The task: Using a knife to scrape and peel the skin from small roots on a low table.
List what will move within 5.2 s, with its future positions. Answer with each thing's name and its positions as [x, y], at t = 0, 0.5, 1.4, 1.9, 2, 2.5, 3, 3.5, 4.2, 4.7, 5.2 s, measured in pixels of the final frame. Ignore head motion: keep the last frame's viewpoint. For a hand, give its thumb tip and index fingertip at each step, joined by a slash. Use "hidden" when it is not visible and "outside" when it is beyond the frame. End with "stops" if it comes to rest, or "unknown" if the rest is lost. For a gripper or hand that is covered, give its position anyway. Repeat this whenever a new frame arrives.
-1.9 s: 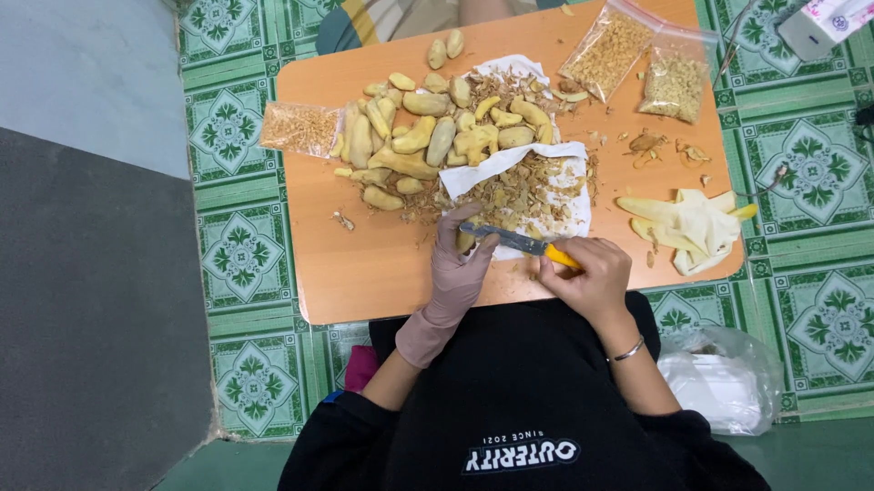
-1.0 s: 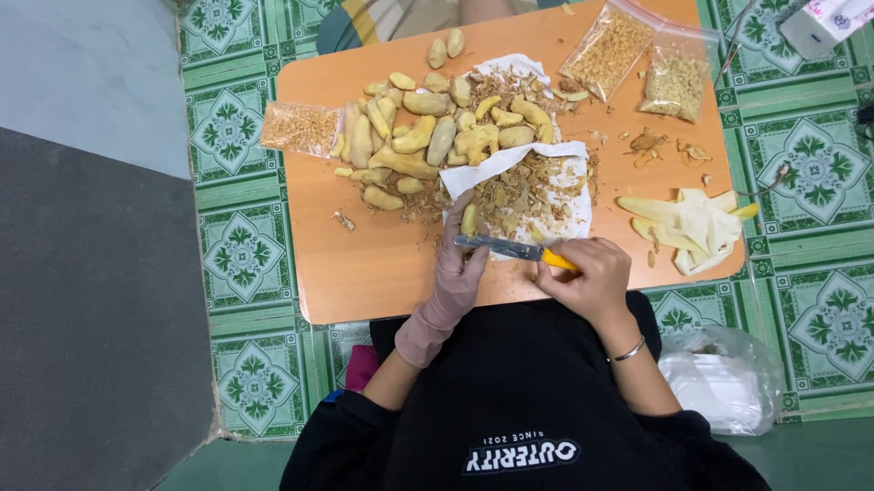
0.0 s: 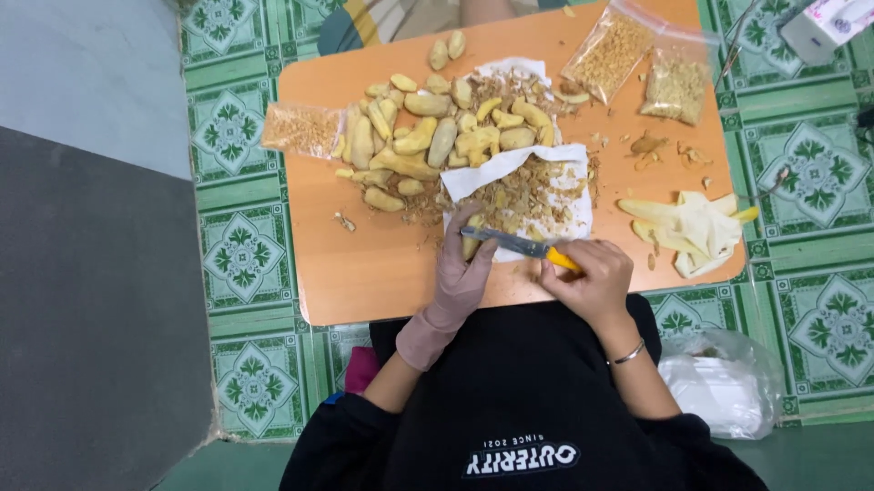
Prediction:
yellow-handled knife: [523, 245] [519, 250] [520, 246] [520, 242] [520, 242] [523, 244] [520, 243] [559, 218] [513, 250] [518, 239] [515, 251]
left hand: [496, 230]/[473, 190] [493, 238]/[464, 185] [496, 235]/[472, 188] [503, 238]/[480, 210] [507, 238]/[482, 212] [508, 238]/[481, 206] [502, 234]/[479, 210] [475, 237]/[467, 192] [487, 243]/[461, 186] [488, 239]/[461, 189] [488, 246]/[460, 192]
right hand: [541, 255]/[555, 250] [535, 261]/[551, 255] [537, 259]/[553, 253] [538, 254]/[553, 250] [539, 254]/[554, 250] [542, 257]/[556, 252] [540, 254]/[553, 249] [569, 240]/[569, 238] [533, 260]/[548, 252] [538, 254]/[552, 246] [534, 260]/[550, 254]

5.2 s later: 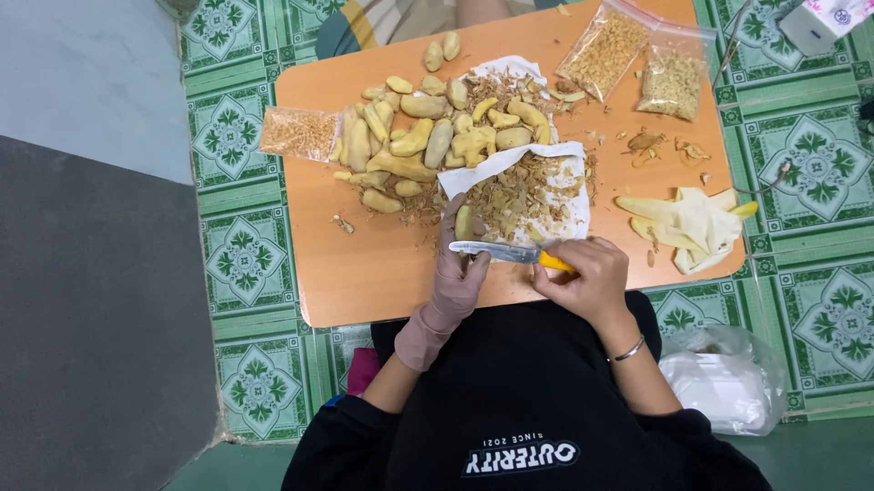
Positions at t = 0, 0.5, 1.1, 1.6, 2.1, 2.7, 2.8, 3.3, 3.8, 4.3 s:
yellow-handled knife: [513, 254] [517, 252] [519, 247] [525, 236] [517, 254] [529, 229] [521, 241] [528, 228] [517, 243] [519, 240]
small yellowish root: [463, 226] [466, 227] [470, 234] [470, 238] [468, 233] [466, 239] [462, 233] [466, 232] [474, 216] [479, 217]
right hand: [532, 263]/[548, 257] [536, 262]/[550, 254] [539, 259]/[553, 252] [543, 253]/[555, 247] [536, 263]/[552, 256] [545, 249]/[557, 244] [540, 255]/[555, 249] [543, 247]/[557, 241] [537, 256]/[551, 249] [537, 253]/[553, 247]

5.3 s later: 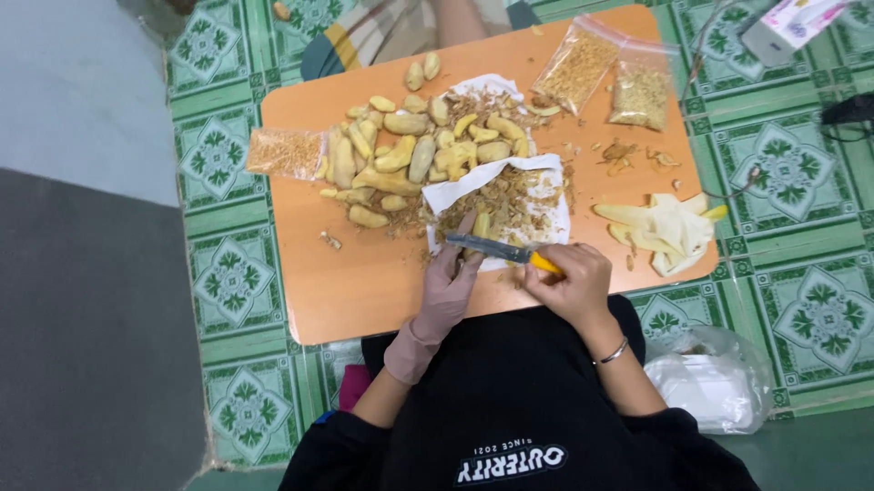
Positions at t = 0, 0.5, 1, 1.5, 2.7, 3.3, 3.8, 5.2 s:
yellow-handled knife: [508, 252] [507, 246] [547, 212] [556, 214] [583, 218] [590, 222] [629, 214] [558, 225]
small yellowish root: [479, 232] [494, 261] [482, 234] stops
left hand: [481, 257]/[473, 220] [501, 270]/[493, 230] [488, 253]/[465, 203] [491, 257]/[466, 211] [490, 258]/[467, 213] [488, 258]/[463, 212] [488, 255]/[464, 208] [489, 256]/[456, 209]
right hand: [527, 264]/[539, 258] [525, 260]/[538, 253] [563, 239]/[559, 236] [568, 244]/[586, 235] [605, 245]/[614, 236] [607, 248]/[621, 243] [621, 251]/[631, 233] [575, 247]/[586, 241]

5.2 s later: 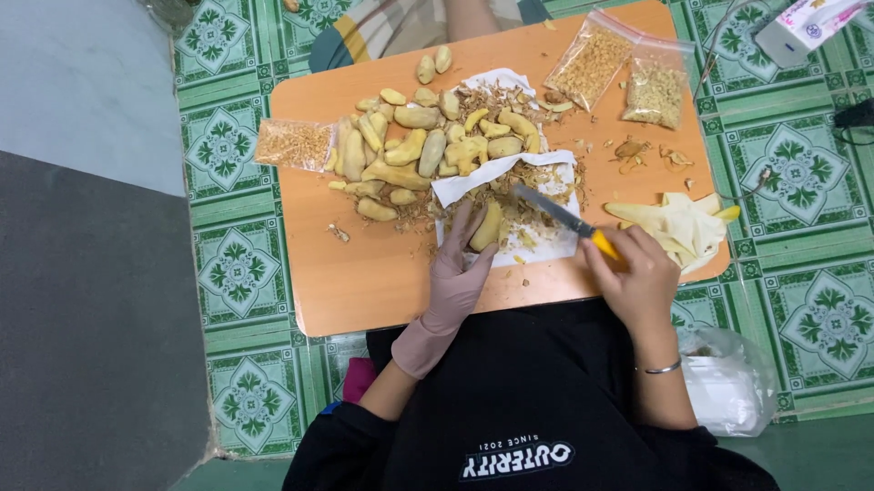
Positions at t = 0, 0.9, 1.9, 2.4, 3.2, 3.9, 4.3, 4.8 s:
yellow-handled knife: [568, 220] [585, 210] [577, 209] [561, 201] [573, 211] [513, 251] [514, 243] [526, 227]
right hand: [585, 242]/[596, 236] [601, 229]/[609, 221] [595, 234]/[602, 221] [571, 231]/[573, 212] [593, 235]/[577, 227] [531, 256]/[547, 251] [531, 254]/[550, 249] [539, 241]/[558, 239]

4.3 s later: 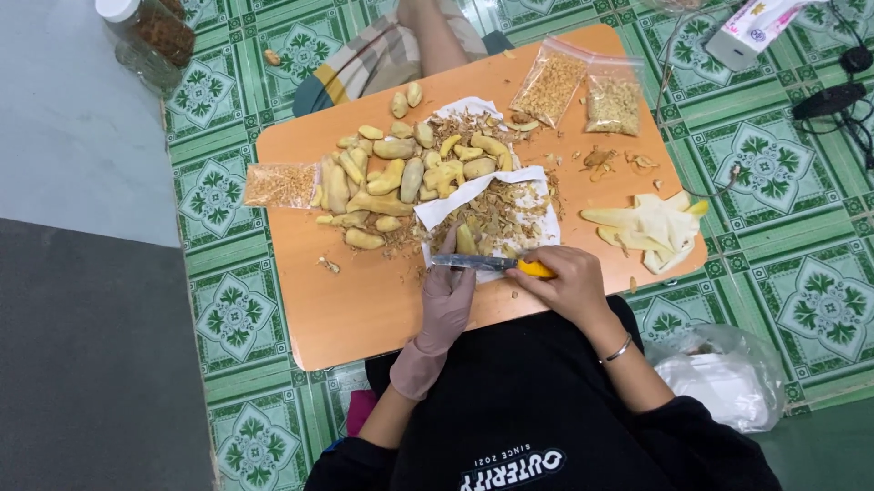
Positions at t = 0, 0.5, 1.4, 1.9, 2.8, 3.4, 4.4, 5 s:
yellow-handled knife: [494, 263] [504, 248] [518, 237] [507, 258] [502, 263] [517, 245] [515, 246] [509, 254]
left hand: [475, 263]/[456, 223] [469, 267]/[454, 237] [477, 261]/[453, 225] [477, 265]/[460, 227] [482, 264]/[466, 227] [482, 266]/[470, 228] [452, 265]/[461, 231] [461, 261]/[463, 224]
right hand: [511, 272]/[530, 266] [517, 260]/[536, 256] [532, 256]/[539, 244] [538, 245]/[547, 266] [539, 244]/[550, 272] [560, 233]/[561, 266] [547, 237]/[556, 262] [542, 240]/[551, 265]

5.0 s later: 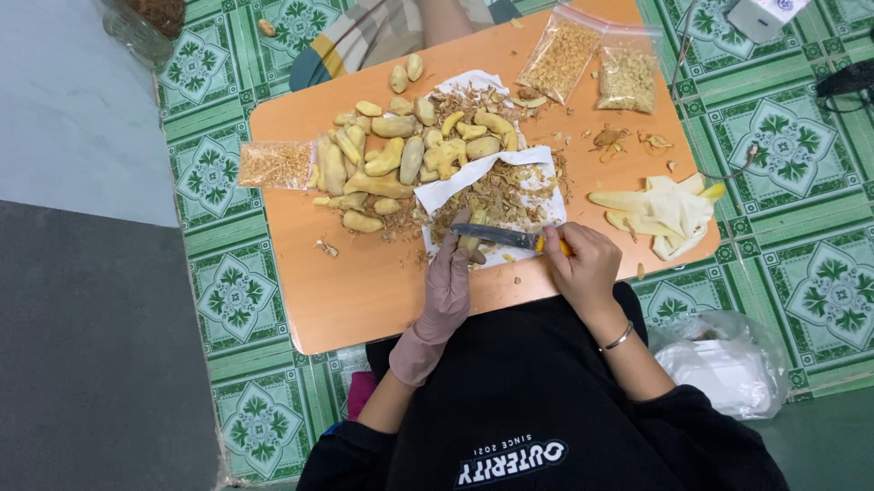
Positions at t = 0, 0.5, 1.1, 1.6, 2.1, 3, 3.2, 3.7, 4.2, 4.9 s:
small yellowish root: [471, 235] [468, 233] [467, 233] [466, 233] [459, 231] [467, 238] [468, 239] [457, 245] [457, 241] [453, 227]
left hand: [462, 247]/[465, 207] [463, 249]/[458, 209] [475, 247]/[462, 211] [472, 251]/[463, 215] [468, 253]/[463, 211] [484, 255]/[453, 211] [486, 253]/[456, 215] [479, 249]/[458, 226] [467, 252]/[449, 237] [453, 250]/[436, 213]
right hand: [548, 224]/[557, 250] [551, 224]/[558, 252] [550, 224]/[557, 252] [550, 225]/[557, 253] [539, 230]/[552, 256] [539, 231]/[552, 257] [539, 232]/[551, 258] [555, 227]/[557, 252] [523, 249]/[532, 238] [522, 252]/[531, 243]

